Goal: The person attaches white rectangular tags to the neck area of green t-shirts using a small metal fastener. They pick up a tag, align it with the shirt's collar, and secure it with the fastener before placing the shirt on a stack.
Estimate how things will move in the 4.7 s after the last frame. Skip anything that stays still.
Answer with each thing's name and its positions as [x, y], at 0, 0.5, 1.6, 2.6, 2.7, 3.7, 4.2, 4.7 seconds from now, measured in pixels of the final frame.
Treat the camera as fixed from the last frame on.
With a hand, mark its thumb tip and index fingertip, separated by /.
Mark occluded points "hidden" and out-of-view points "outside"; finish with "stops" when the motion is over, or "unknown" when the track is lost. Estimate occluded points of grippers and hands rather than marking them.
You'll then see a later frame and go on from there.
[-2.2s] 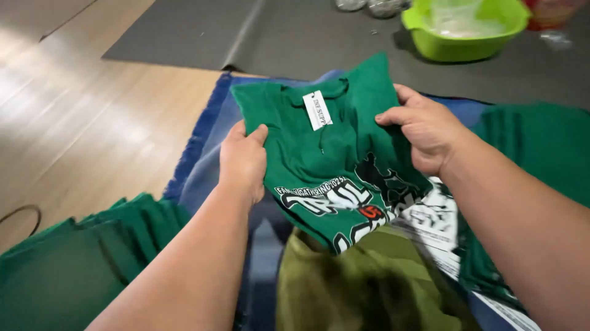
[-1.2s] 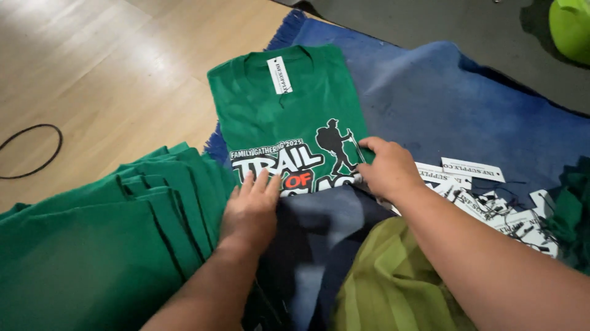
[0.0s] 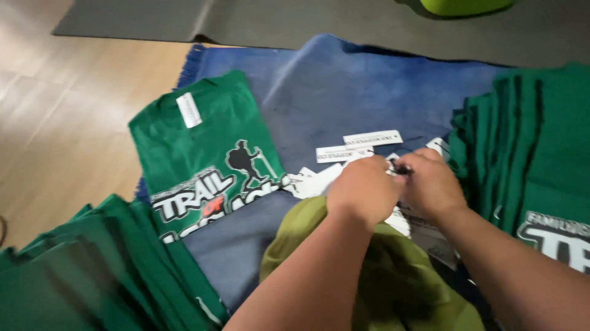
white rectangular tag with string: hidden hidden [441, 179] [531, 193] [528, 185] [535, 234] [538, 233] [542, 243]
left hand: [392, 179]/[384, 173] [374, 179]/[375, 177] [428, 179]/[429, 168] [531, 197]/[519, 168] [517, 197]/[520, 171] [527, 235]/[521, 229] [528, 238]/[513, 248] [524, 239]/[516, 249]
right hand: [401, 182]/[394, 165] [389, 190]/[387, 189] [436, 189]/[436, 175] [539, 251]/[519, 245] [557, 237]/[550, 244] [556, 231]/[544, 232] [554, 233]/[548, 236] [585, 228]/[559, 197]

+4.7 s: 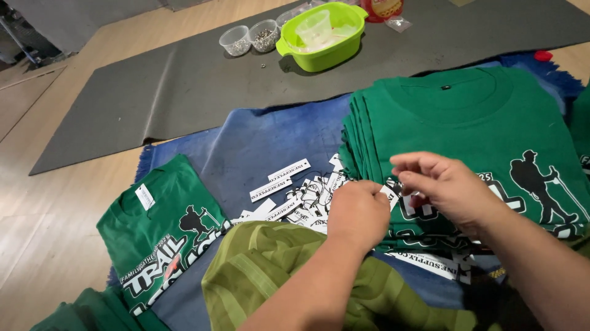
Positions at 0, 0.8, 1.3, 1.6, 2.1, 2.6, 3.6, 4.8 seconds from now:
green printed t-shirt: [471, 157] [471, 157] [471, 157] [471, 157] [471, 157] [471, 157] [471, 157] [446, 228]
white rectangular tag with string: [388, 198] [382, 208] [375, 196] [382, 202] [426, 183] [466, 164] [523, 96] [502, 225]
left hand: [375, 199]/[378, 208] [374, 192]/[385, 193] [363, 196]/[368, 196] [367, 207]/[369, 212] [380, 215]/[385, 211] [427, 223]/[432, 213] [428, 208]/[445, 172] [418, 218]/[416, 223]
right hand: [404, 178]/[391, 164] [401, 185]/[396, 179] [427, 155]/[423, 157] [441, 142]/[437, 145] [482, 131]/[484, 128] [513, 136]/[514, 147] [508, 147]/[509, 150] [455, 161]/[448, 161]

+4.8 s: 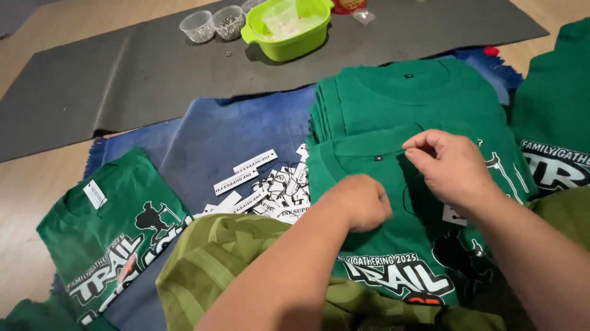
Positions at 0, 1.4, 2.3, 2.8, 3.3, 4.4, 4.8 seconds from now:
white rectangular tag with string: [454, 214] [468, 177] [463, 174] [467, 177] stops
left hand: [380, 210]/[379, 215] [372, 167]/[370, 159] [368, 168]/[368, 166] [369, 168]/[372, 165] [372, 165]/[372, 172] [373, 167]/[373, 172] [368, 165]/[371, 172]
right hand: [413, 154]/[408, 155] [398, 170]/[397, 168] [387, 169]/[388, 162] [385, 165]/[383, 163] [388, 166]/[387, 164] [385, 163]/[390, 171] [390, 168]/[392, 169]

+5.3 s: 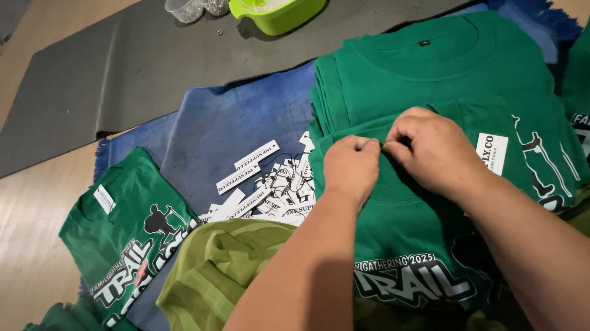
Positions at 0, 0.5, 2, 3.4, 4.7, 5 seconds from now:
white rectangular tag with string: [490, 155] [490, 155] [492, 158] [488, 154] [423, 157] [416, 163]
left hand: [374, 146]/[375, 153] [374, 146]/[377, 147] [377, 146]/[378, 151] [372, 138]/[372, 142] [363, 191]/[359, 196] [362, 193]/[361, 198]
right hand: [394, 147]/[397, 150] [393, 146]/[394, 150] [391, 145]/[399, 153] [390, 143]/[396, 146] [442, 142]/[448, 127] [419, 164]/[426, 147]

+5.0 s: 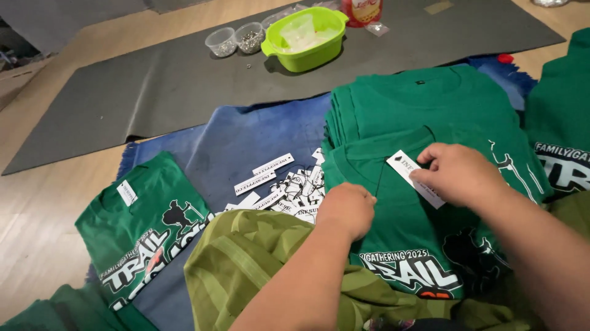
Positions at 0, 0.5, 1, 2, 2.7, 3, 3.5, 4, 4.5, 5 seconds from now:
white rectangular tag with string: [415, 178] [410, 184] [410, 180] [402, 178] [398, 178] [402, 177] [398, 167] [390, 166] [392, 168] [385, 161]
left hand: [369, 200]/[367, 206] [367, 208]/[365, 214] [366, 207]/[360, 212] [406, 190]/[395, 195] [392, 190]/[394, 193] [395, 197]/[399, 198] [381, 213]/[380, 205] [397, 207]/[389, 196] [398, 210]/[395, 203] [396, 201]/[402, 196]
right hand: [418, 178]/[423, 166] [409, 180]/[422, 183] [409, 170]/[415, 177] [403, 173]/[401, 169] [420, 172]/[416, 178] [414, 176]/[415, 184] [406, 169]/[410, 173] [402, 185]/[408, 182] [407, 153]/[403, 150] [401, 179]/[400, 175]

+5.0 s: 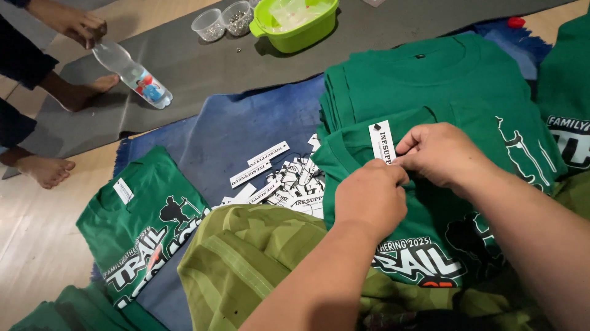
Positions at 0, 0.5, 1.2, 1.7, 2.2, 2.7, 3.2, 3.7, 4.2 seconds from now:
green printed t-shirt: [421, 199] [421, 199] [420, 200] [416, 179] [414, 182] [396, 189] [203, 204] [108, 243] [113, 239]
white rectangular tag with string: [383, 147] [386, 154] [387, 160] [383, 149] [367, 150] [344, 144] [173, 175] [80, 221] [77, 225]
left hand: [396, 190]/[403, 184] [391, 176]/[386, 172] [344, 158]/[343, 147] [324, 133]/[334, 149] [340, 178]/[344, 166] [317, 178]/[320, 164] [158, 216]/[148, 203] [68, 259]/[46, 249] [93, 292]/[53, 276]
right hand: [402, 165]/[401, 161] [411, 160]/[419, 169] [458, 137]/[466, 121] [469, 107]/[502, 90] [448, 144]/[478, 114] [419, 154]/[400, 146] [214, 168]/[209, 150] [115, 218]/[112, 189] [173, 216]/[161, 195]

